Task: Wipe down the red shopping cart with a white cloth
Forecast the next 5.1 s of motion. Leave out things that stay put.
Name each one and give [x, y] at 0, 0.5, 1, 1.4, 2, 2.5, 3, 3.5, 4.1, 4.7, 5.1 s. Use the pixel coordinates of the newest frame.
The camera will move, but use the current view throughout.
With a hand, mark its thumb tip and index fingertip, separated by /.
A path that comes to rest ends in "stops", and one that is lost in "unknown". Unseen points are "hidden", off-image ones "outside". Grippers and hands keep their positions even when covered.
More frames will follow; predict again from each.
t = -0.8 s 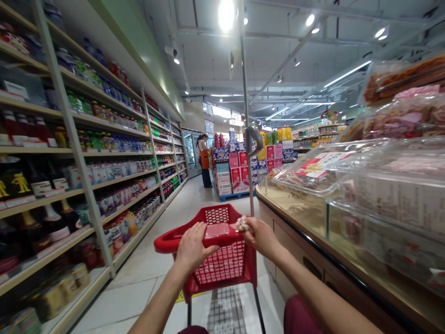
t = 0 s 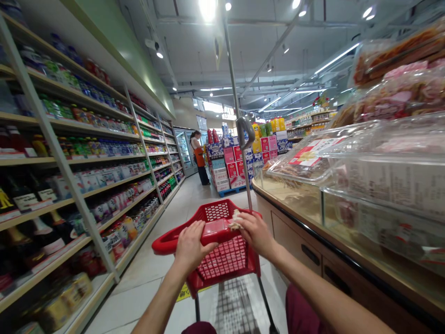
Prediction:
white cloth: [236, 220] [237, 221] [233, 223] [235, 222] [230, 228] [239, 224] [239, 220] [256, 209] [255, 216] [249, 217] [254, 213]
right hand: [241, 226]/[234, 223] [243, 221]/[237, 221] [244, 226]/[236, 220] [245, 229]/[238, 221] [237, 235]/[229, 223] [244, 230]/[239, 223] [243, 225]/[238, 219] [255, 216]/[250, 209] [259, 220]/[254, 212] [251, 224]/[246, 217] [254, 218]/[250, 212]

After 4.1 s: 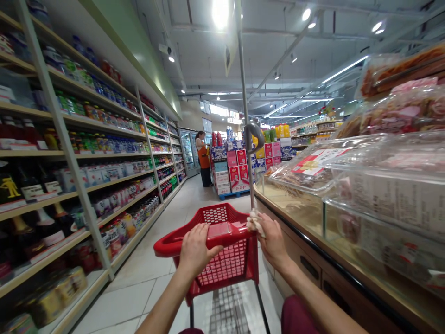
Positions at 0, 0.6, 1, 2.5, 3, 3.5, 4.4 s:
red shopping cart: [218, 249] [219, 249] [220, 247] [218, 248] [222, 246] [221, 244] [228, 223]
white cloth: [254, 223] [249, 223] [253, 220] [226, 233] [232, 228] [248, 216] [245, 200]
left hand: [218, 245]/[209, 225] [217, 245]/[208, 225] [219, 244]/[209, 225] [217, 245]/[207, 227] [224, 241]/[213, 224] [226, 239]/[216, 221] [229, 223]/[229, 219]
right hand: [259, 227]/[254, 219] [250, 230]/[245, 223] [254, 224]/[250, 218] [233, 238]/[227, 231] [240, 231]/[234, 225] [252, 221]/[247, 216] [242, 211]/[238, 204]

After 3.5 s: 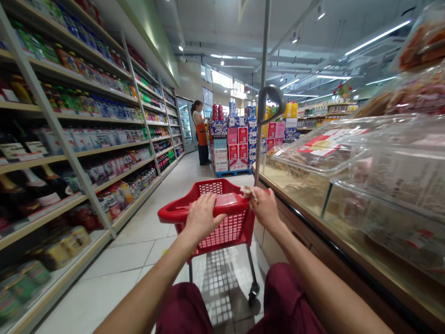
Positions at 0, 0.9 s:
red shopping cart: [217, 217] [226, 198]
white cloth: [248, 193] [246, 177]
left hand: [223, 213]/[213, 195] [227, 198]/[227, 194]
right hand: [252, 198]/[246, 193] [242, 187]/[238, 180]

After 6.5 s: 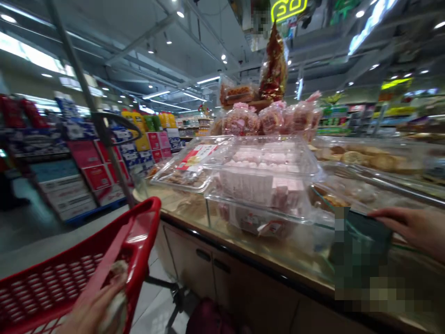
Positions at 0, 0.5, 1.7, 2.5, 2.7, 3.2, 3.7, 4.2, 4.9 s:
white cloth: hidden [135, 276] [111, 289] [105, 299] [73, 317] outside outside outside hidden

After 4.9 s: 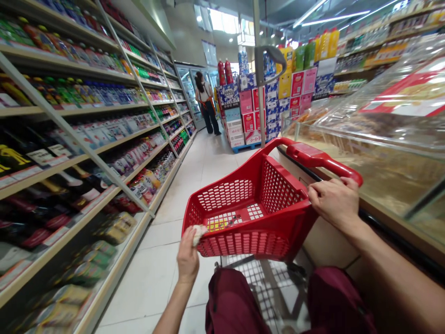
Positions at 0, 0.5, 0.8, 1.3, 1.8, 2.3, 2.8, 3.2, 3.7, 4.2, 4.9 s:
red shopping cart: [252, 208] [252, 206] [254, 202] [254, 200] [254, 200] [254, 200] [248, 199] [248, 197] stops
white cloth: [198, 233] [230, 222] [191, 227] [201, 220] [252, 216] [275, 228] [283, 203] [284, 195] [291, 189] [324, 185] [306, 199]
left hand: [196, 241]/[199, 228] [214, 232]/[219, 221] [191, 234]/[193, 221] [200, 222]/[201, 214] [250, 218]/[244, 206] [262, 239]/[263, 216] [236, 218]/[236, 215] [237, 214]/[236, 214] stops
right hand: [312, 186]/[313, 194] [309, 185]/[312, 193] [309, 182]/[310, 189] [309, 182]/[310, 188] [270, 227]/[267, 205] [274, 231]/[272, 211] [296, 201]/[285, 194] [298, 193]/[288, 186] [300, 190]/[289, 181] [320, 197]/[316, 184] [310, 204]/[302, 193]

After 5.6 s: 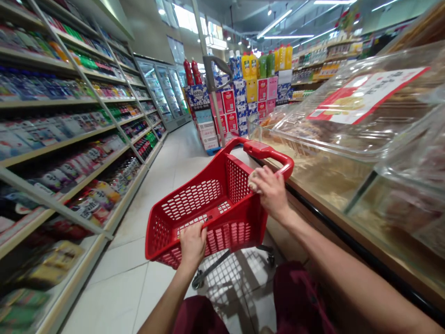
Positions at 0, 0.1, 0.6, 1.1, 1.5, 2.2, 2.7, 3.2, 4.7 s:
red shopping cart: [212, 209] [213, 209] [204, 217] [200, 219] [202, 220] [203, 220] [204, 215] stops
white cloth: [254, 181] [270, 171] [259, 186] [248, 192] [265, 174] [257, 176] [268, 168] [243, 189] [268, 166]
left hand: [204, 228]/[204, 230] [204, 228]/[205, 231] [183, 248]/[183, 236] [178, 257]/[180, 241] stops
right hand: [260, 190]/[251, 185] [267, 181]/[260, 175] [254, 195]/[247, 190] [251, 201]/[243, 195] [262, 184]/[257, 178] [260, 183]/[252, 178] [265, 181]/[258, 174] [250, 192]/[242, 186] [263, 178]/[257, 172]

